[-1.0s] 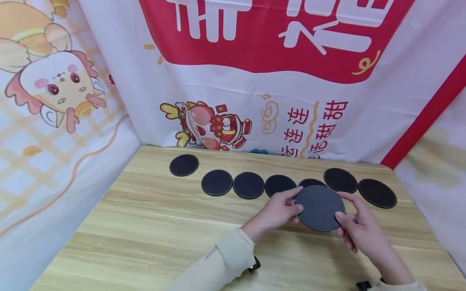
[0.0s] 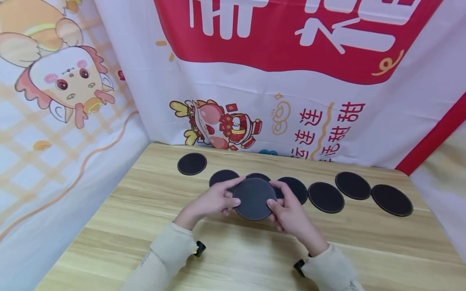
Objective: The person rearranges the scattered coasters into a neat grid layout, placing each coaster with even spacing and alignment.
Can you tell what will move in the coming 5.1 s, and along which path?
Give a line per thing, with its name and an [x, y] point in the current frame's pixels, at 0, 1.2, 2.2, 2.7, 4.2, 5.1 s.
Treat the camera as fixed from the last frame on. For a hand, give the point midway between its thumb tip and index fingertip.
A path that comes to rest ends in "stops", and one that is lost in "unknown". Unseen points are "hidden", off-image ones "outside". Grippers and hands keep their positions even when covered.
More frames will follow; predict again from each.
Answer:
round black coaster: [254, 199] [215, 214] [216, 217] [215, 218] [213, 222] [213, 222]
round black coaster: [192, 164] [192, 164] [192, 164] [192, 164] [192, 164] [186, 186]
left hand: [241, 189] [205, 209] [205, 209] [203, 211] [191, 176] [179, 180]
right hand: [264, 191] [225, 209] [231, 209] [233, 215] [228, 214] [204, 191]

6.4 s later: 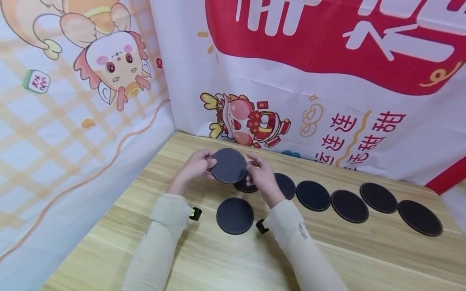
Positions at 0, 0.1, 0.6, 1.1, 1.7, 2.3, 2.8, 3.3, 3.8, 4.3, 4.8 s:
round black coaster: [229, 166] [238, 166] [272, 194] [276, 213] [275, 221] [278, 222] [274, 224] stops
left hand: [215, 161] [221, 163] [257, 184] [263, 202] [263, 209] [264, 210] [263, 212] [263, 212] [264, 212] [264, 212] [270, 209]
right hand: [244, 159] [248, 161] [281, 187] [282, 206] [281, 214] [284, 213] [281, 215] [281, 216] [282, 216] [283, 216] [303, 204]

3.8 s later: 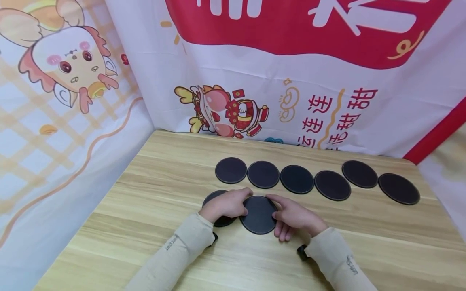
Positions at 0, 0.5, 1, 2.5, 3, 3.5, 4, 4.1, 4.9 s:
round black coaster: [360, 174] [360, 174] [360, 174] [364, 174] [362, 174] [358, 172] [357, 163] [353, 164] [355, 153]
left hand: [247, 202] [248, 202] [253, 199] [351, 167] [348, 165] [344, 163] [337, 152] [335, 151] [336, 146]
right hand: [266, 204] [266, 204] [285, 190] [373, 178] [373, 176] [368, 176] [365, 169] [361, 171] [365, 156]

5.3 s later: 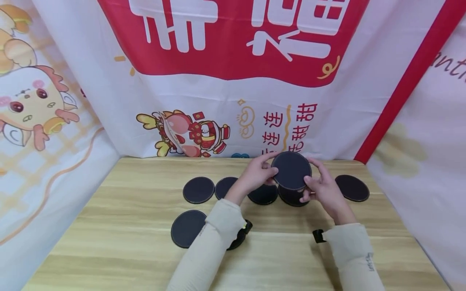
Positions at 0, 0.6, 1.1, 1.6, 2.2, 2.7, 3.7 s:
round black coaster: [291, 171] [272, 197] [267, 213] [267, 226] [266, 229] stops
left hand: [275, 161] [257, 187] [251, 207] [248, 220] [246, 224] [247, 222] [249, 220]
right hand: [300, 167] [277, 188] [270, 202] [268, 214] [267, 217] [269, 220] [334, 194]

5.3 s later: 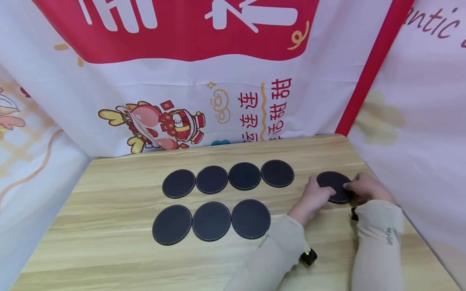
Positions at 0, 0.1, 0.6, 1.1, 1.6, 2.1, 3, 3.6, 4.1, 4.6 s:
round black coaster: [335, 187] [335, 187] [324, 181] [296, 189] [288, 204] [287, 209] stops
left hand: [322, 184] [322, 184] [305, 181] [276, 185] [270, 201] [268, 205] stops
right hand: [345, 189] [346, 188] [331, 173] [303, 183] [296, 197] [295, 201] [294, 202] [295, 203] [300, 203] [305, 204]

